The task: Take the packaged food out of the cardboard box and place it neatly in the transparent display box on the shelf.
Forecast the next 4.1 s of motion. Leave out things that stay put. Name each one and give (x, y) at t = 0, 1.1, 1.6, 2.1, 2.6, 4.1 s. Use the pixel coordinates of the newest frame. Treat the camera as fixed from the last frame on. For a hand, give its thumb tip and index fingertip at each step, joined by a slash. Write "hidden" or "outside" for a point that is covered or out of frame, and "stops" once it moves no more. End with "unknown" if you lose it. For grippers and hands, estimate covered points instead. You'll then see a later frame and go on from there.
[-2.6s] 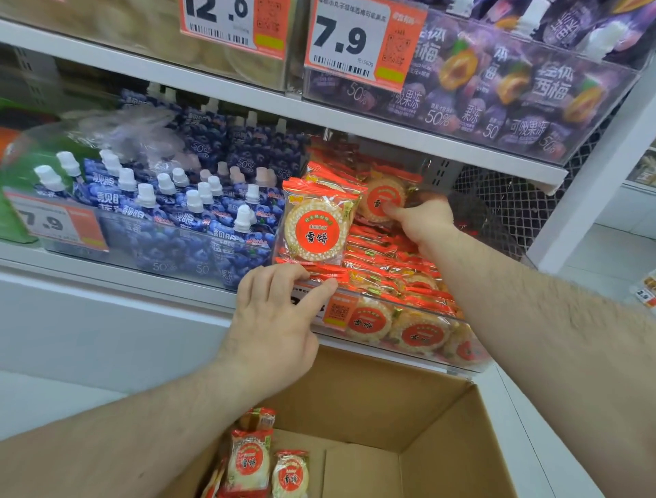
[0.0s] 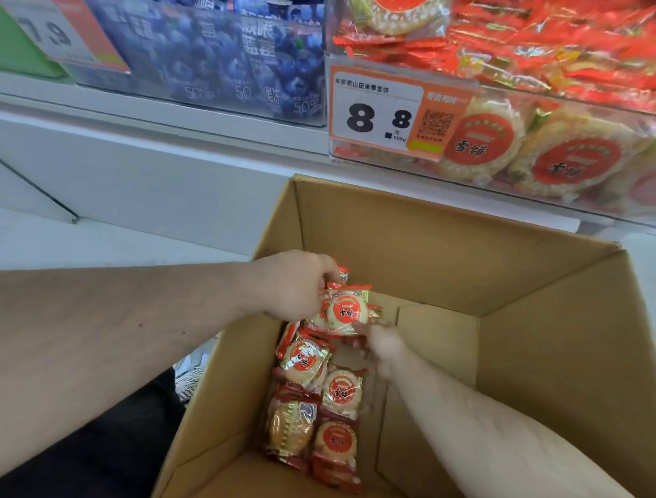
red rice cracker packet: (346, 310) (330, 303) (347, 296) (327, 310) (340, 275) (463, 231)
red rice cracker packet: (342, 391) (342, 392) (340, 391) (328, 389) (405, 335) (471, 234)
left hand: (313, 296)/(335, 277) (318, 294)/(320, 279) (338, 295)/(340, 277) (322, 309)/(325, 290) (340, 253)/(340, 246) (473, 251)/(470, 196)
right hand: (352, 327)/(354, 326) (335, 373)/(347, 372) (352, 386)/(352, 390) (335, 380)/(340, 376) (418, 333)/(427, 333) (480, 246)/(482, 208)

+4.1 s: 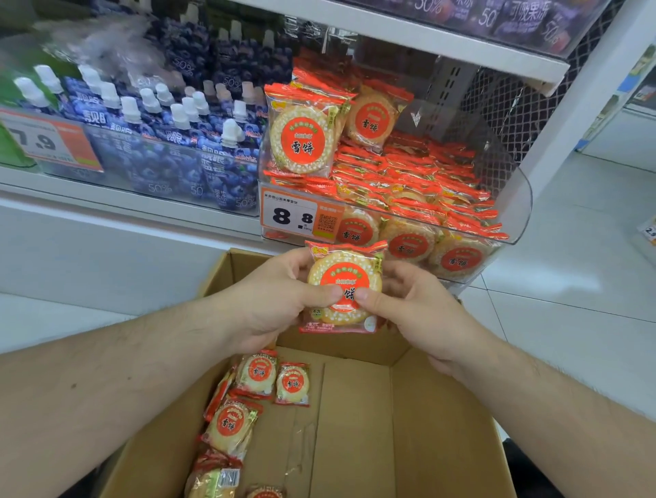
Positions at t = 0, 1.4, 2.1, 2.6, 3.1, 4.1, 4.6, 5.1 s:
red rice cracker packet: (343, 286) (368, 127) stops
red rice cracker packet: (345, 287) (368, 127) stops
red rice cracker packet: (265, 493) (265, 493) (265, 493) (265, 493) (268, 483) (247, 392) (252, 345) (309, 308)
red rice cracker packet: outside outside outside outside outside outside (300, 409) (359, 300)
left hand: (346, 297)/(346, 265) (305, 248)/(328, 185) (299, 244)/(320, 208) (261, 390)/(279, 373) (261, 387)/(274, 371) (264, 391)/(266, 355) (266, 335)/(266, 318) (316, 289)/(320, 286)
right hand: (353, 295)/(357, 272) (366, 131)/(377, 145) (381, 133)/(394, 122) (287, 433)/(294, 434) (276, 488)/(291, 473) outside (284, 427)/(303, 409) (328, 327)/(358, 285)

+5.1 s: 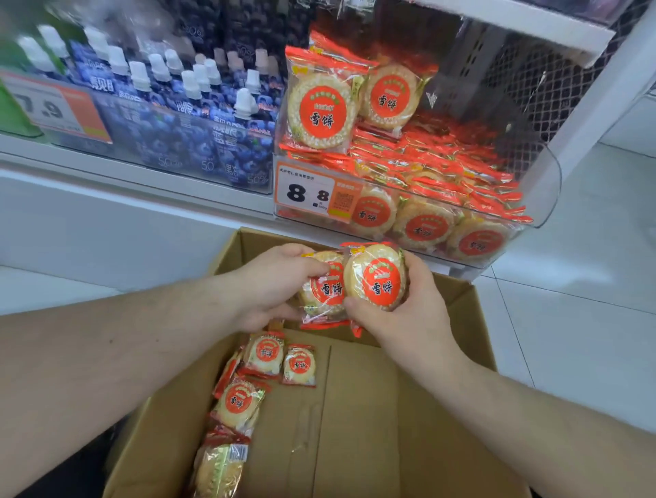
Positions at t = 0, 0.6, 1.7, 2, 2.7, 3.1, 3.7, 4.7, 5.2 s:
red rice cracker packet: (325, 286) (356, 267) (446, 84) (403, 101) (392, 104) (400, 102) (386, 107) stops
red rice cracker packet: (376, 279) (361, 270) (443, 90) (403, 103) (392, 106) (401, 103) (386, 109) stops
red rice cracker packet: (220, 469) (220, 469) (220, 469) (220, 469) (220, 469) (220, 469) (220, 469) (220, 469) (239, 447)
left hand: (330, 268)/(334, 265) (367, 252)/(368, 254) (325, 218)/(339, 146) (314, 223)/(336, 146) (315, 224)/(335, 146) (311, 225)/(334, 147) (316, 226)/(334, 147) (289, 322)/(287, 311) unknown
right hand: (344, 306)/(377, 264) (327, 301)/(358, 248) (435, 102)/(456, 73) (399, 105)/(410, 85) (382, 99)/(417, 83) (396, 106)/(415, 91) (376, 103)/(408, 115) (304, 242)/(304, 233) unknown

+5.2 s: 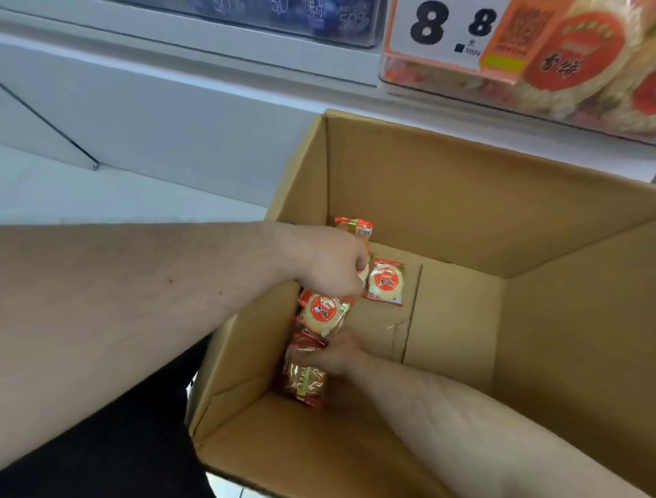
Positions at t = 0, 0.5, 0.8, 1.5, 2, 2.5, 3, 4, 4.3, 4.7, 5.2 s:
red rice cracker packet: (331, 368) (347, 352) (395, 288) (356, 281) (359, 276) (351, 284) (358, 261) (447, 228) (494, 221) (518, 234) (595, 149)
red rice cracker packet: hidden (307, 374) (307, 374) (310, 369) (312, 369) (330, 372) (463, 263) (501, 214) (485, 215) (494, 231) (558, 158)

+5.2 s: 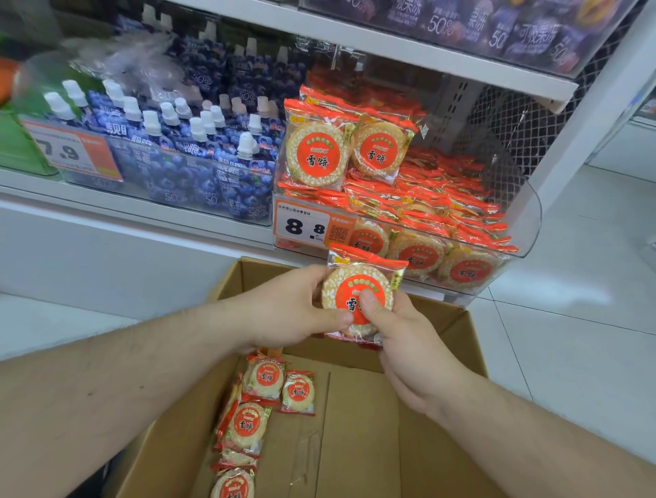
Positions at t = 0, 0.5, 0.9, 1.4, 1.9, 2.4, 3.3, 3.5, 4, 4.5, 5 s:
red rice cracker packet: (359, 296) (400, 229) (399, 148) (377, 163) (377, 161) (382, 165) stops
red rice cracker packet: (360, 296) (400, 228) (399, 148) (376, 163) (377, 161) (382, 165) stops
red rice cracker packet: (246, 424) (246, 424) (246, 424) (246, 424) (246, 424) (246, 424) (246, 424) (234, 406) (285, 371) (273, 363) (256, 342)
left hand: (353, 318)/(359, 290) (356, 251)/(356, 210) (310, 251)/(333, 191) (309, 257)/(330, 190) (311, 260)/(329, 188) (311, 257)/(335, 192) (264, 366)/(274, 356) (260, 358)/(270, 347) (272, 343)/(274, 314) (297, 353)/(287, 311) (267, 340)/(263, 316)
right hand: (356, 288)/(354, 279) (403, 238)/(404, 225) (403, 152)/(405, 145) (378, 162)/(397, 172) (376, 161)/(389, 176) (385, 167)/(435, 160) (268, 399)/(270, 392) (220, 405)/(245, 388) (299, 387)/(299, 377) (299, 359)/(302, 338) (292, 347)/(285, 359)

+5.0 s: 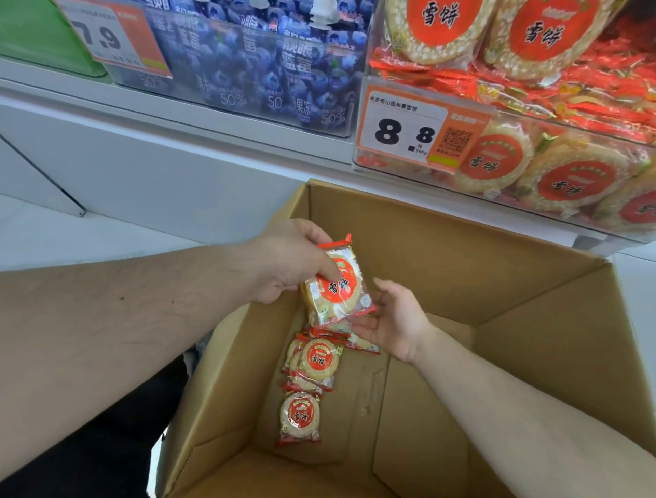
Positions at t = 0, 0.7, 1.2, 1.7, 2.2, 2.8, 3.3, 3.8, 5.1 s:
red rice cracker packet: (335, 283) (323, 292) (375, 315) (491, 296) (616, 235) outside outside outside outside
red rice cracker packet: (318, 359) (333, 348) (448, 289) (466, 258) (483, 244) outside outside outside outside
left hand: (342, 280)/(337, 252) (330, 290)/(341, 267) (348, 260)/(370, 237) (421, 241)/(434, 227) (485, 226)/(475, 195) (449, 95)/(465, 71) (419, 165)/(429, 71) (423, 171)/(426, 67) (426, 173)/(429, 63)
right hand: (364, 287)/(355, 299) (335, 340)/(340, 342) (457, 282)/(442, 292) (472, 251)/(455, 263) (478, 236)/(459, 240) (642, 39)/outside (554, 24)/(600, 2) (541, 44)/(581, 52) (569, 20)/(633, 22)

